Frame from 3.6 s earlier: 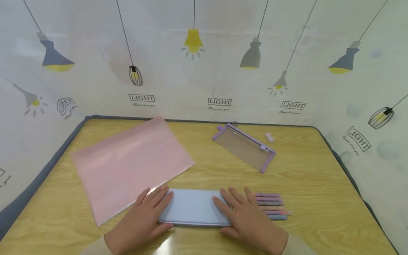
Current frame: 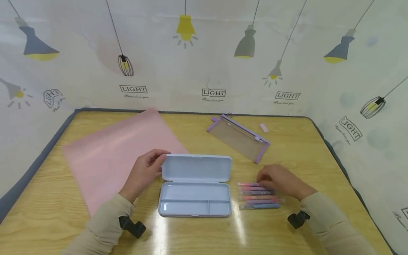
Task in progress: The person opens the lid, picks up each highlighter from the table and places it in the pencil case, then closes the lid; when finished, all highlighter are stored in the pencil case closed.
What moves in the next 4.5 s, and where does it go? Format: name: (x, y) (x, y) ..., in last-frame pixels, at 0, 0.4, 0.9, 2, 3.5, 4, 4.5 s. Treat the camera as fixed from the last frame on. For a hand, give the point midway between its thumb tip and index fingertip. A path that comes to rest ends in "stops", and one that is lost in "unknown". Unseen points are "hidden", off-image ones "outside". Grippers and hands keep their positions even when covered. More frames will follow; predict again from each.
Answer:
pink and purple highlighter: (254, 184) (231, 187) (198, 194) stops
pink highlighter: (257, 188) (257, 188) (257, 188) (257, 188) (199, 191) stops
right hand: (256, 180) (236, 184) (204, 189) (257, 180) (207, 188) (207, 191) (228, 184)

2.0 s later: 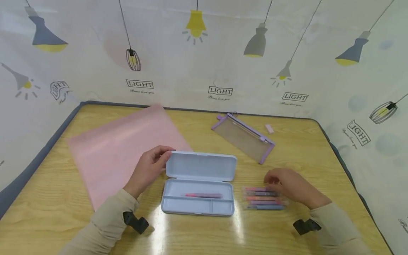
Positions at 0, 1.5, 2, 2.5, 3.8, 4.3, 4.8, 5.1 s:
pink highlighter: (261, 189) (204, 190) stops
gray highlighter: (261, 193) (261, 193) (261, 193) hidden (242, 186) (208, 186) (204, 188) (203, 188)
right hand: (262, 181) (211, 187) (211, 189) (232, 183) (250, 184) (217, 183) (213, 186) (212, 187)

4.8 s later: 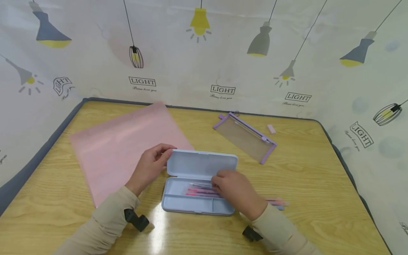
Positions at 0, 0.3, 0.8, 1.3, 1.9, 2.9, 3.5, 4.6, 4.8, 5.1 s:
orange highlighter: (265, 198) (265, 198) (265, 198) (265, 198) (263, 198) (211, 185) stops
purple and pink highlighter: (275, 203) (275, 203) (275, 203) (275, 203) (275, 203) (275, 203) (275, 203) (275, 203) (265, 200) (265, 200)
right hand: (214, 185) (213, 186) (236, 184) (268, 191) (266, 193) (220, 183) (216, 186) (271, 198) stops

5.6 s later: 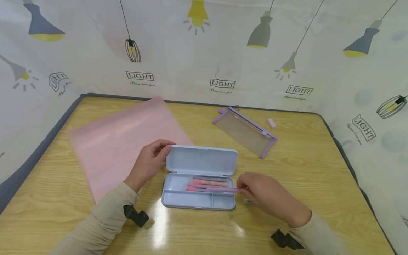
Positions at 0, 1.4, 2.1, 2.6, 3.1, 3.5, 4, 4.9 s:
purple and pink highlighter: (224, 190) (186, 204) stops
blue highlighter: (267, 202) (267, 202) (264, 202) (255, 195) (200, 190) (191, 195) (183, 200) (192, 201)
right hand: (237, 188) (205, 197) (267, 201) (258, 194) (209, 186) (199, 189) (196, 197) (232, 149)

